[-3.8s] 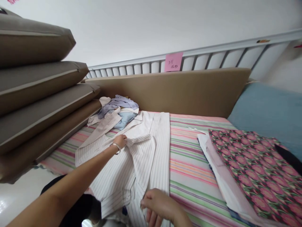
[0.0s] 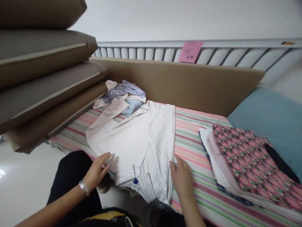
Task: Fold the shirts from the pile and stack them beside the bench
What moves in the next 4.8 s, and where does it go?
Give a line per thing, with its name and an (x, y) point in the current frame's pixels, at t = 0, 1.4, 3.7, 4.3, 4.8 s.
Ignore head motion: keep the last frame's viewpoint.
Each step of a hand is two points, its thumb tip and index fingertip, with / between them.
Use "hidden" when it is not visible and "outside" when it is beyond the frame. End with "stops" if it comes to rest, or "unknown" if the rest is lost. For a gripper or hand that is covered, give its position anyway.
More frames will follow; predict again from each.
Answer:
white pinstriped shirt: (142, 145) (132, 140) (154, 135) (138, 130) (142, 140)
left hand: (110, 164)/(111, 155) (94, 125)/(91, 125) unknown
right hand: (170, 162)/(172, 155) (162, 154)/(163, 149) (157, 99)/(158, 100) (131, 115)/(130, 112) (127, 120)/(127, 120)

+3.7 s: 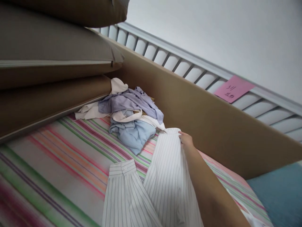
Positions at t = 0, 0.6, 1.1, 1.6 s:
white pinstriped shirt: (163, 189) (156, 205) outside outside
right hand: (178, 131)/(177, 132) (143, 157)/(141, 148) (153, 199)/(149, 195) unknown

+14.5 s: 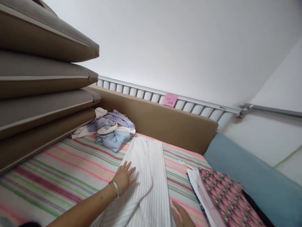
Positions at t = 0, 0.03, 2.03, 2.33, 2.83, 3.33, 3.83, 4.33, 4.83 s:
white pinstriped shirt: (144, 186) (144, 186) (139, 190) (138, 206) (139, 212) stops
left hand: (135, 178)/(135, 168) (136, 175)/(136, 166) (131, 155)/(131, 154) (124, 167)/(126, 169) (123, 162)/(126, 164) (141, 169)/(140, 160) (130, 180)/(132, 170) outside outside

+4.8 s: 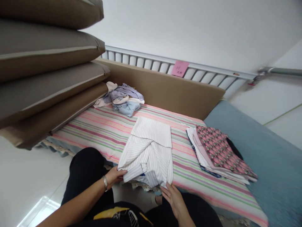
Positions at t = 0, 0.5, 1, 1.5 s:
white pinstriped shirt: (149, 151) (149, 152) (147, 164) (151, 145)
left hand: (127, 170)/(128, 168) (127, 171)/(127, 168) (120, 175)/(122, 176) unknown
right hand: (166, 181)/(166, 181) (168, 184)/(166, 185) (174, 196)/(171, 204) (177, 140)/(174, 141)

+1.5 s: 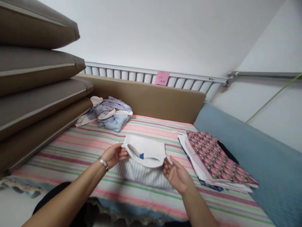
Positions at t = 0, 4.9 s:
white pinstriped shirt: (144, 162) (136, 158)

